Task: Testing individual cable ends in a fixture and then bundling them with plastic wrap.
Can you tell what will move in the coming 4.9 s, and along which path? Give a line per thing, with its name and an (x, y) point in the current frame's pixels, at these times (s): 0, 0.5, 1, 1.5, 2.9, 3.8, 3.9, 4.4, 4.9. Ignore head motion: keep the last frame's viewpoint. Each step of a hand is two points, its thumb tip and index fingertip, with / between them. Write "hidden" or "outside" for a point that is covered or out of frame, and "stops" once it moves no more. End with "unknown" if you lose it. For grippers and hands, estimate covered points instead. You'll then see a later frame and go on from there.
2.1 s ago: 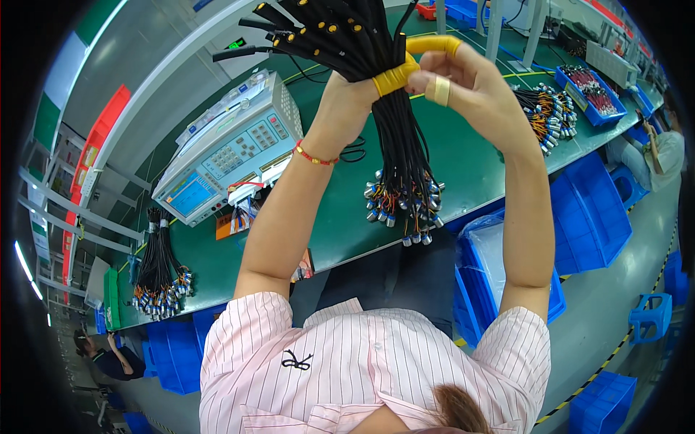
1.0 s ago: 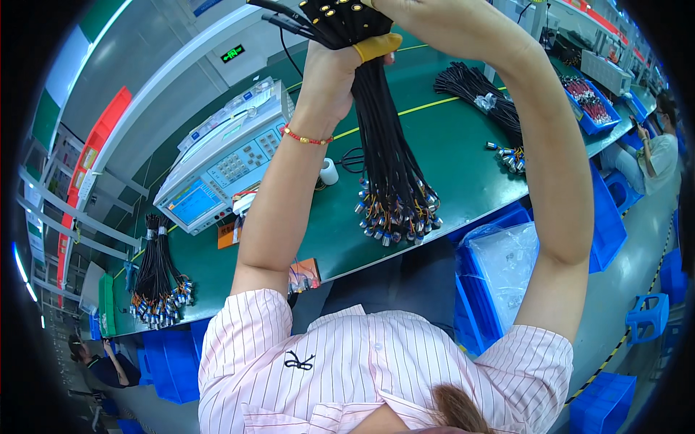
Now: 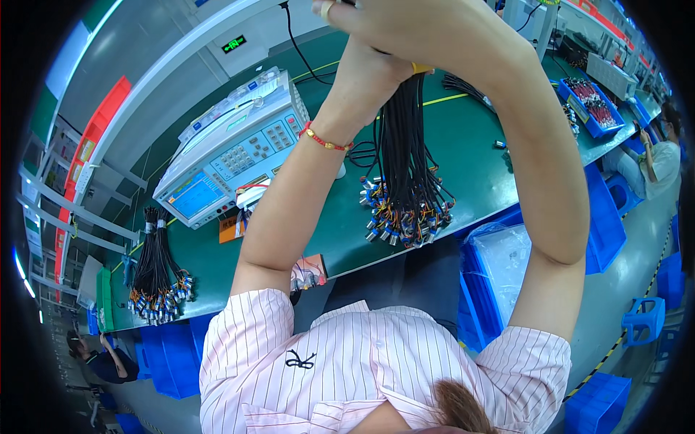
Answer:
black cable bundle with metal connectors: (403, 117) (402, 115) (395, 118) (396, 123) (442, 170) (450, 179) (445, 180) (449, 181) (443, 178)
left hand: (424, 56)/(416, 30) (444, 66)/(437, 45) (426, 45)/(424, 18) (427, 136)/(424, 127) (451, 150)/(459, 131) (463, 170)/(463, 142) (460, 171)/(461, 142) (465, 167)/(469, 145) (467, 170)/(473, 149)
right hand: (346, 14)/(357, 9) outside (435, 18)/outside (378, 160)/(380, 150) (466, 180)/(486, 156) (482, 212)/(498, 167) (497, 219)/(499, 172) (438, 204)/(468, 145) (453, 174)/(469, 147)

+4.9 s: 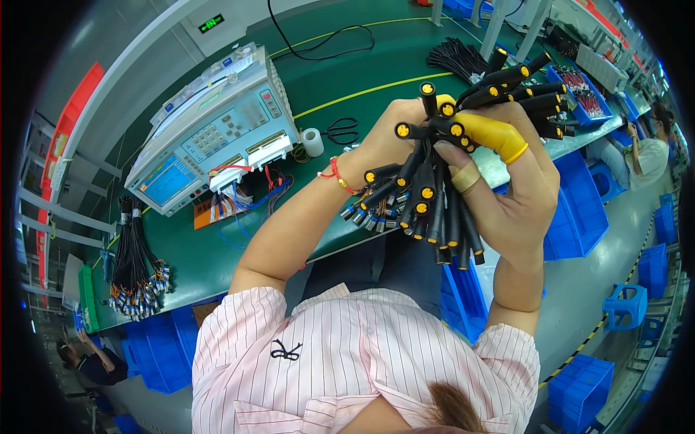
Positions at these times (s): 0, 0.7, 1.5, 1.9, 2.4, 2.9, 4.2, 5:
black cable bundle with metal connectors: (432, 157) (435, 154) (438, 150) (437, 145) (438, 143) (406, 124) (418, 89) (417, 94)
left hand: (456, 150)/(463, 127) (455, 138)/(465, 118) (447, 124)/(460, 116) (432, 107)/(457, 113) (425, 106)/(455, 118) (406, 105)/(417, 98) (449, 39)/(451, 27) (451, 51)/(452, 30)
right hand: (447, 154)/(467, 125) (459, 135)/(494, 89) (476, 145)/(500, 115) (517, 115)/(530, 77) (488, 108)/(509, 71) (576, 133)/(575, 73) (465, 28)/outside (461, 32)/outside

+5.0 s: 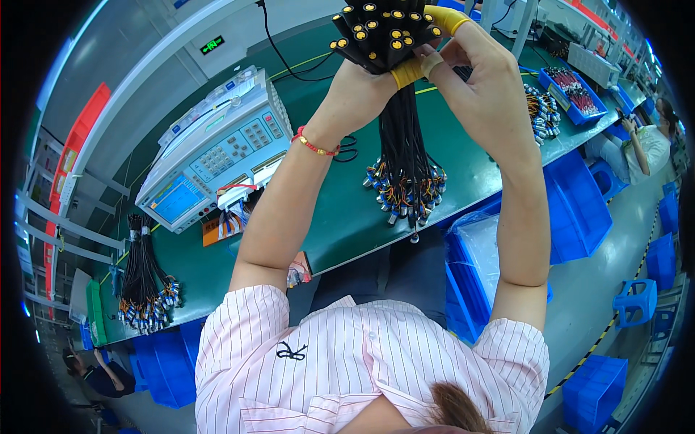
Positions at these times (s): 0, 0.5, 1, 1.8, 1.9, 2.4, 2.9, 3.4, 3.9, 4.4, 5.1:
black cable bundle with metal connectors: (400, 111) (404, 114) (406, 119) (425, 116) (405, 129) (405, 115) (399, 124) (404, 113) (410, 117) (423, 159) (449, 194)
left hand: (428, 67)/(429, 46) (442, 74)/(442, 51) (445, 80)/(449, 62) (445, 114)/(443, 86) (436, 119)/(432, 92) (421, 114)/(428, 89) (389, 126)/(393, 103) (427, 103)/(424, 79) (423, 106)/(417, 89) (432, 138)/(427, 114) (444, 164)/(447, 142)
right hand: (432, 49)/(427, 18) (448, 62)/(447, 36) outside (513, 26)/outside (413, 56)/(385, 15) (402, 156)/(436, 83) (377, 155)/(381, 134) (420, 139)/(436, 112) (400, 145)/(430, 116) (510, 134)/(519, 104) (518, 197)/(520, 161)

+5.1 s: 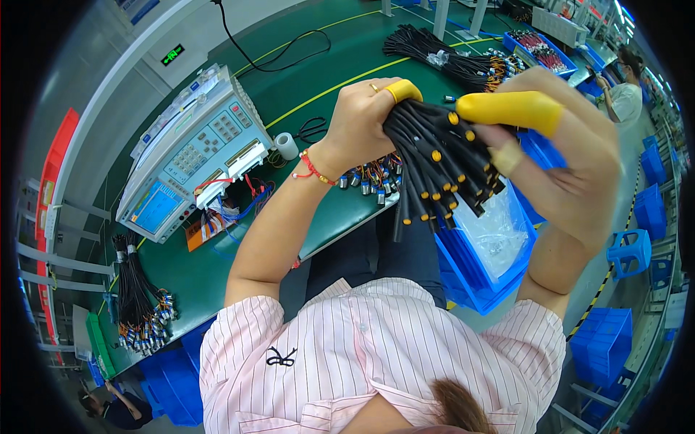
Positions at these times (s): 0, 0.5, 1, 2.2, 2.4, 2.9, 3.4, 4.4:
black cable bundle with metal connectors: (424, 146) (389, 159) (369, 231) (362, 233) (358, 233) (358, 229) (356, 226) (353, 224)
clear plastic wrap strip: hidden hidden hidden hidden hidden (478, 189) (504, 205) (447, 225)
left hand: (415, 123)/(415, 100) (422, 70)/(416, 86) (365, 183)/(373, 190) (377, 245)/(381, 252) (370, 244)/(376, 250) (370, 244)/(372, 250) (368, 243)/(373, 249) (363, 240)/(368, 247)
right hand: (495, 134)/(490, 96) (361, 201)/(369, 163) (361, 278)/(370, 278) (375, 285)/(378, 275) (447, 246)/(446, 240) (494, 226)/(508, 215) (526, 210)/(522, 205) (456, 221)/(458, 215)

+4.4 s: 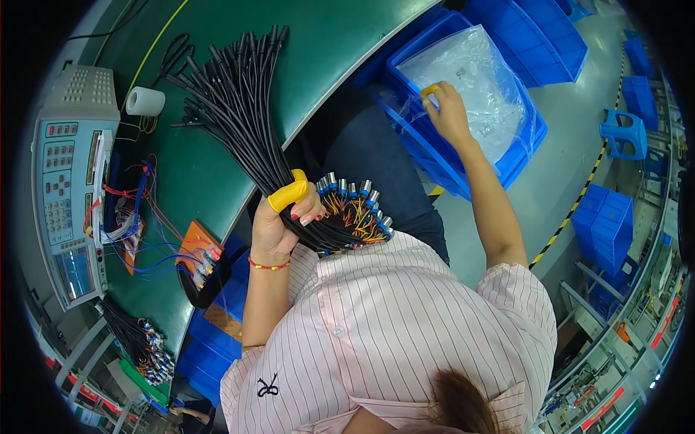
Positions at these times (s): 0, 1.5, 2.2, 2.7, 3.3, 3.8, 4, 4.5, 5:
black cable bundle with metal connectors: (265, 165) (271, 166) (282, 165) (277, 170) (277, 167) (274, 171) (278, 177) (285, 178) (284, 164)
clear plastic wrap strip: (416, 106) (473, 100) (339, 130) (366, 156) (343, 148) (284, 88) (281, 141) (310, 160) (348, 79)
left hand: (288, 183)/(300, 191) (292, 181)/(302, 190) (295, 172)/(325, 157) (296, 176)/(314, 172) (295, 177)/(318, 173) (285, 179)/(317, 170) (281, 179)/(315, 173) (272, 160)/(318, 172) (276, 170)/(337, 166)
right hand: (428, 100)/(430, 90) (512, 91)/(513, 87) (352, 189)/(347, 179) (444, 133)/(435, 122) (329, 128)/(304, 135) (290, 159)/(278, 143) (307, 163)/(284, 144) (335, 190)/(322, 159) (393, 95)/(374, 99)

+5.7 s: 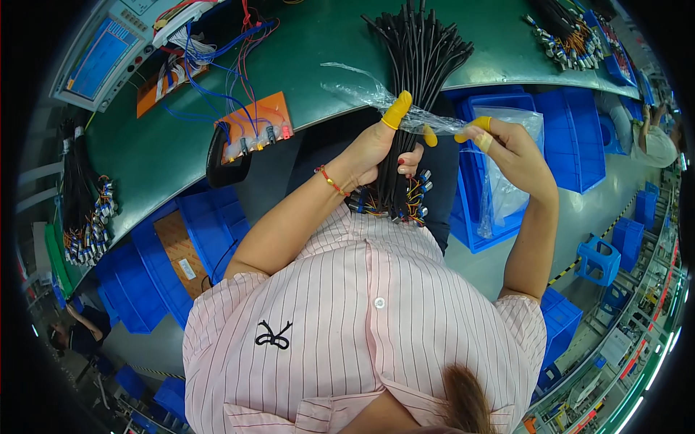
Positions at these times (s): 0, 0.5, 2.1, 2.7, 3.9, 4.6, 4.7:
black cable bundle with metal connectors: (410, 117) (413, 121) (468, 215) (451, 260) (449, 165) stops
clear plastic wrap strip: (443, 125) (452, 135) (458, 174) (452, 250) (458, 154) (448, 160) (447, 164)
left hand: (400, 97)/(432, 144) (408, 99)/(431, 146) (460, 203)/(432, 244) (448, 236)/(439, 245) (439, 131)/(452, 179) (432, 134)/(444, 165) (432, 136)/(442, 167)
right hand: (472, 133)/(468, 139) (523, 204)/(534, 181) (485, 187)/(474, 187) (499, 209)/(492, 203) (492, 157)/(481, 159) (464, 194)/(461, 195) (468, 200)/(464, 200)

